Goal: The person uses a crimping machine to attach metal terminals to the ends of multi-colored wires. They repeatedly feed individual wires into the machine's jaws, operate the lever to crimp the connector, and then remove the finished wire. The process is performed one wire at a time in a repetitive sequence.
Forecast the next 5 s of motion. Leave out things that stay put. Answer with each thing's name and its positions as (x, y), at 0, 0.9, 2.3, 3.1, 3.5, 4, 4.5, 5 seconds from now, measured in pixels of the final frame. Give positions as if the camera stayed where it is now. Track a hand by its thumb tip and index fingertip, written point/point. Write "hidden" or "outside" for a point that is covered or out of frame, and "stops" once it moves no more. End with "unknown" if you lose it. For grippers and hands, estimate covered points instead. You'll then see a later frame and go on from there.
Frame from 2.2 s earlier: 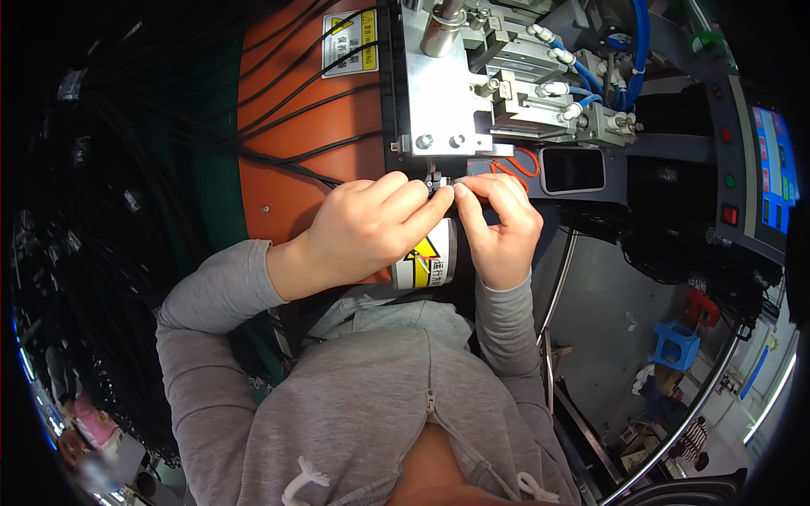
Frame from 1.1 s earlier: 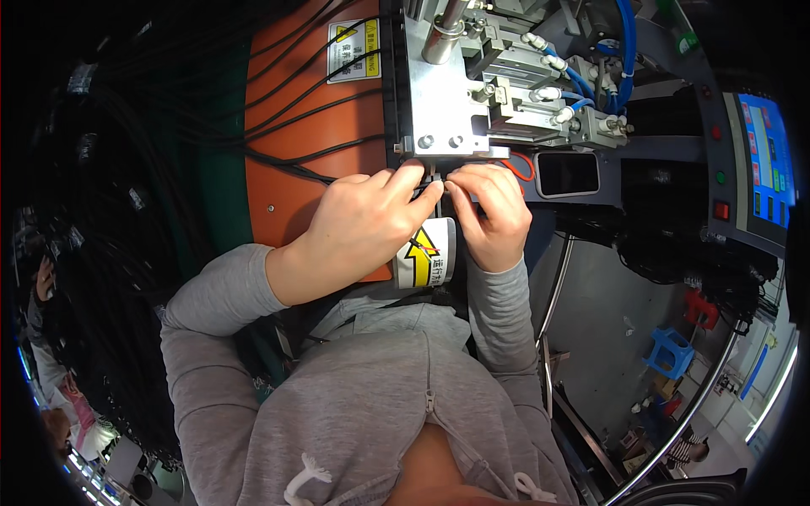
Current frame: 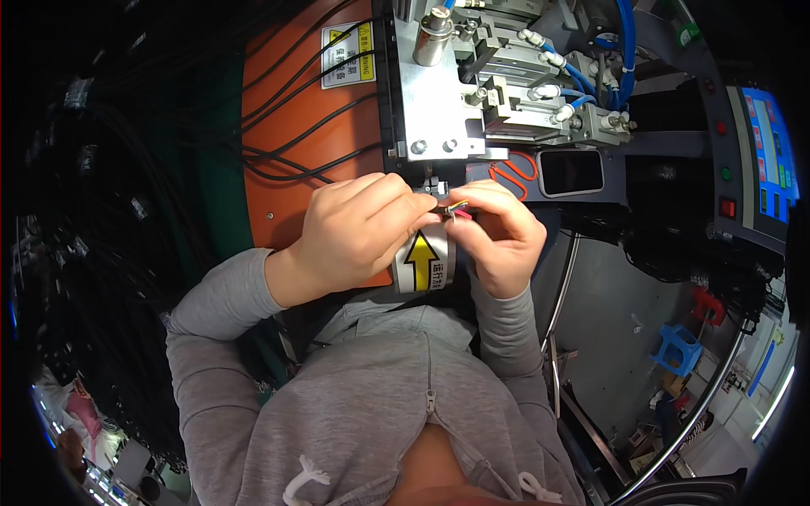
bundle of black cables: hidden hidden hidden hidden hidden hidden (189, 211) (251, 145)
black cable with colored wires: (440, 210) (435, 206) (437, 192) (433, 186) (436, 188) (438, 187) hidden hidden
left hand: (424, 222)/(423, 203) (427, 219)/(423, 205) (413, 220)/(436, 196) (407, 212)/(428, 191) (405, 213)/(430, 190) (399, 218)/(413, 194) (347, 148)/(341, 132) (202, 60)/(209, 58)
right hand: (441, 220)/(452, 196) (440, 212)/(441, 198) (455, 194)/(459, 195) (457, 189)/(457, 176) (457, 189)/(458, 178) (458, 182)/(461, 182) (498, 160)/(500, 159) (252, 182)/(262, 134)

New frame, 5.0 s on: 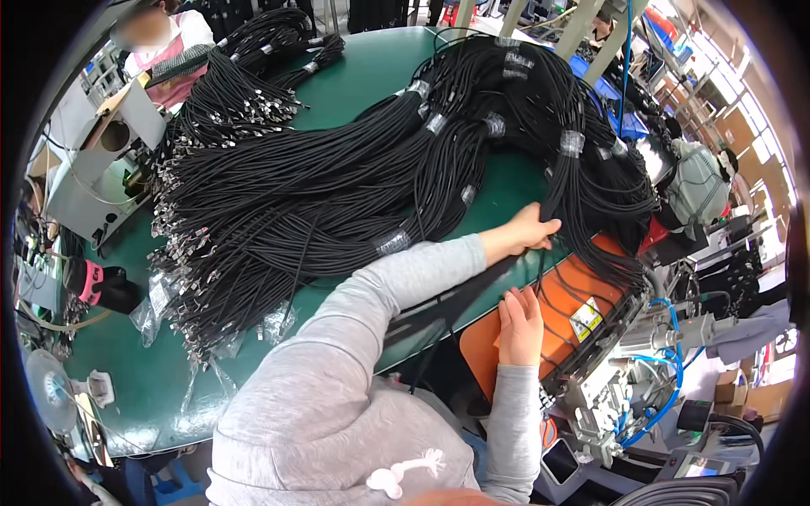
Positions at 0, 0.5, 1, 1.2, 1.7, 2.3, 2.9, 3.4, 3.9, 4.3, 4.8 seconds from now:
bundle of black cables: (500, 268) (564, 308) (533, 302) (507, 310) (499, 305) (511, 311) (504, 309) (488, 307) (482, 309) stops
black cable with colored wires: hidden hidden hidden hidden hidden (555, 426) (560, 414) (547, 409) (549, 400) stops
left hand: (562, 223)/(556, 221) (586, 275)/(566, 258) (551, 401)/(560, 400) (525, 407)/(538, 410) (518, 404)/(530, 403) (533, 412)/(557, 410) (535, 414)/(551, 406) (525, 406)/(540, 404) (525, 398)/(543, 403) stops
right hand: (509, 296)/(524, 284) (566, 405)/(547, 381) (543, 443)/(549, 434) (520, 426)/(536, 416) (504, 431)/(524, 422) (531, 424)/(545, 424) (550, 412)/(560, 417) (534, 414)/(540, 417) (538, 409)/(541, 411) (533, 407)/(532, 410) (537, 405)/(539, 409)

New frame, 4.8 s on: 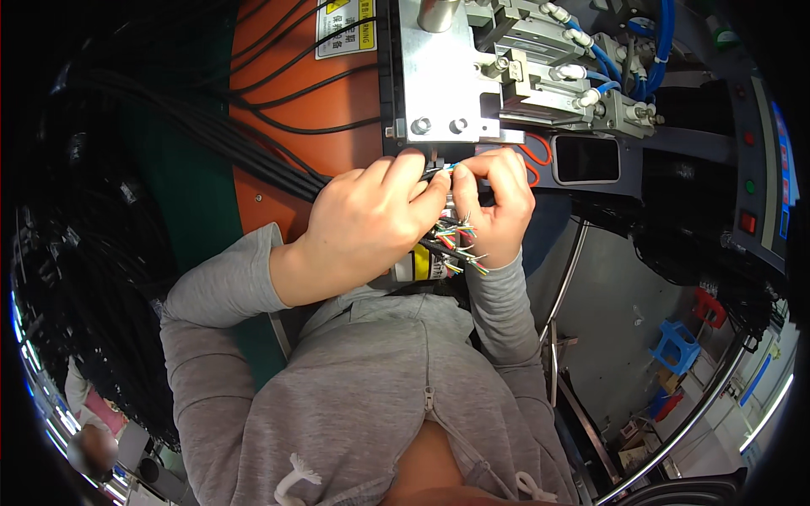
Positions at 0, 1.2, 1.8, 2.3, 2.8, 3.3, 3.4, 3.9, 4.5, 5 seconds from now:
bundle of black cables: (278, 170) (293, 147) (275, 146) (276, 157) (283, 169) (286, 152) (287, 149) (270, 147) (265, 144) (274, 153)
black cable with colored wires: (438, 170) (348, 125) (348, 125) (348, 125) (348, 125) (348, 125) (348, 125) hidden hidden hidden
black cable with colored wires: hidden (465, 197) (448, 189) (444, 181) (443, 170) (443, 168) (444, 166) (349, 117) stops
left hand: (416, 192)/(448, 173) (432, 252)/(452, 219) (424, 198)/(428, 178) (409, 202)/(432, 175) (417, 197)/(446, 176) (421, 191)/(439, 170) (420, 190)/(440, 171) (400, 195)/(414, 175) (431, 219)/(439, 188) (417, 202)/(425, 184)
right hand: (458, 169)/(464, 172) (468, 206)/(487, 198) (441, 184)/(464, 167) (455, 187)/(466, 187) (462, 177)/(468, 180) (461, 165)/(461, 171) (457, 165)/(459, 161) (462, 237)/(461, 213) (454, 197)/(477, 173) (455, 185)/(474, 183)

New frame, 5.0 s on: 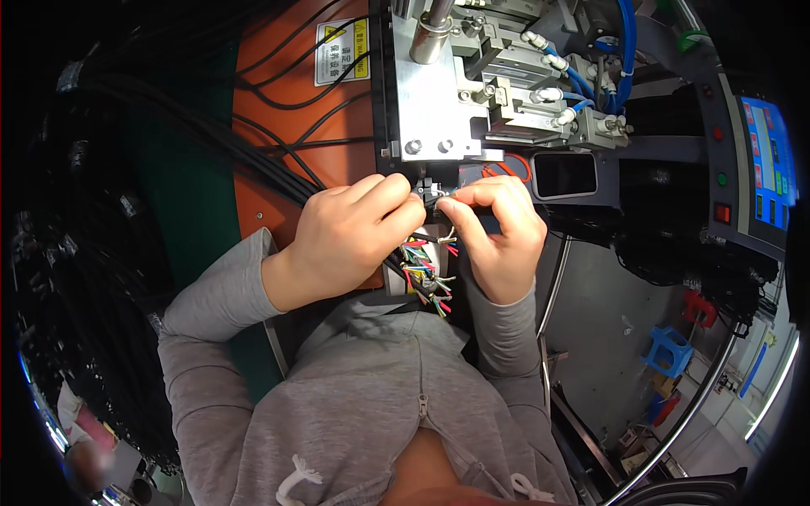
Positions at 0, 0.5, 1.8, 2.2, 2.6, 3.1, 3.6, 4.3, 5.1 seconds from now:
black cable with colored wires: (433, 200) (444, 201) (424, 190) (393, 175) (345, 153) stops
black cable with colored wires: hidden hidden hidden (455, 204) (442, 201) (433, 198) (436, 199) (428, 188) (431, 187)
left hand: (407, 219)/(415, 201) (411, 223)/(445, 200) (388, 211)/(399, 194) (421, 227)/(436, 194) (422, 227)/(424, 202) (415, 223)/(402, 220) (418, 225)/(407, 216) (409, 214)/(438, 193) (401, 210)/(432, 189)
right hand: (441, 202)/(458, 200) (454, 205)/(459, 207) (447, 185)/(452, 185) (446, 223)/(463, 204) (437, 201)/(452, 187) (438, 199)/(453, 197) (440, 205)/(456, 201) (449, 192)/(453, 193) (443, 189)/(447, 191)

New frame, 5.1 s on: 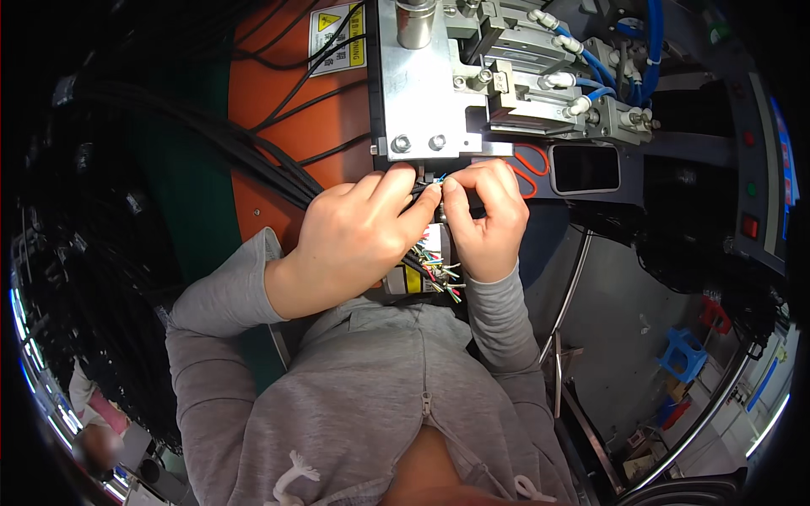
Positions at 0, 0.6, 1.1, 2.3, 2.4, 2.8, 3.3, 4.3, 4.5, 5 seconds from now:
bundle of black cables: (276, 171) (270, 170) (273, 165) (268, 160) (268, 158) (263, 151) (266, 154) (276, 164) stops
black cable with colored wires: (428, 186) (425, 187) (426, 187) (423, 183) (344, 151) stops
black cable with colored wires: hidden hidden hidden hidden hidden hidden (444, 221) (448, 199) (438, 185) (432, 182)
left hand: (403, 205)/(436, 183) (398, 214)/(433, 186) (404, 209)/(431, 186) (385, 206)/(401, 183) (377, 203)/(389, 180) (385, 212)/(416, 181) (424, 233)/(428, 205) (408, 219)/(439, 199) (415, 215)/(443, 193) (409, 207)/(434, 185)
right hand: (450, 182)/(454, 185) (450, 187)/(454, 187) (453, 183)/(460, 185) (450, 181)/(457, 176) (460, 183)/(464, 170) (426, 232)/(418, 217) (438, 218)/(464, 196) (463, 205)/(466, 197) (461, 184)/(463, 181) (456, 180)/(457, 182)

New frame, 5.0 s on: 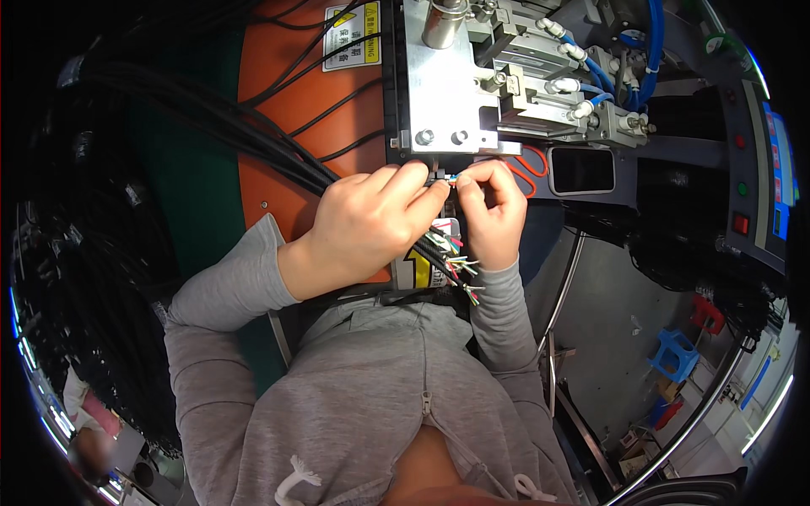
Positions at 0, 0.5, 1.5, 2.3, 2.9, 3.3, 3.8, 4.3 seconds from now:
bundle of black cables: (286, 157) (285, 147) (295, 145) (290, 151) (286, 157) (295, 146) (288, 142) (297, 138)
black cable with colored wires: (440, 180) (353, 129) (353, 129) (353, 129) (353, 129) (353, 129) hidden hidden
black cable with colored wires: hidden hidden (461, 222) (453, 196) (442, 182) (444, 178) (405, 158) (359, 136)
left hand: (417, 204)/(442, 183) (392, 196)/(407, 174) (432, 228)/(448, 204) (415, 217)/(441, 190) (421, 203)/(447, 184) (421, 203)/(440, 181) (397, 193)/(403, 171) (439, 245)/(453, 215)
right hand: (461, 179)/(462, 181) (441, 215)/(441, 196) (448, 229)/(473, 213) (463, 204)/(472, 209) (460, 183)/(466, 186) (461, 176)/(462, 175) (438, 219)/(432, 198) (455, 237)/(480, 223)

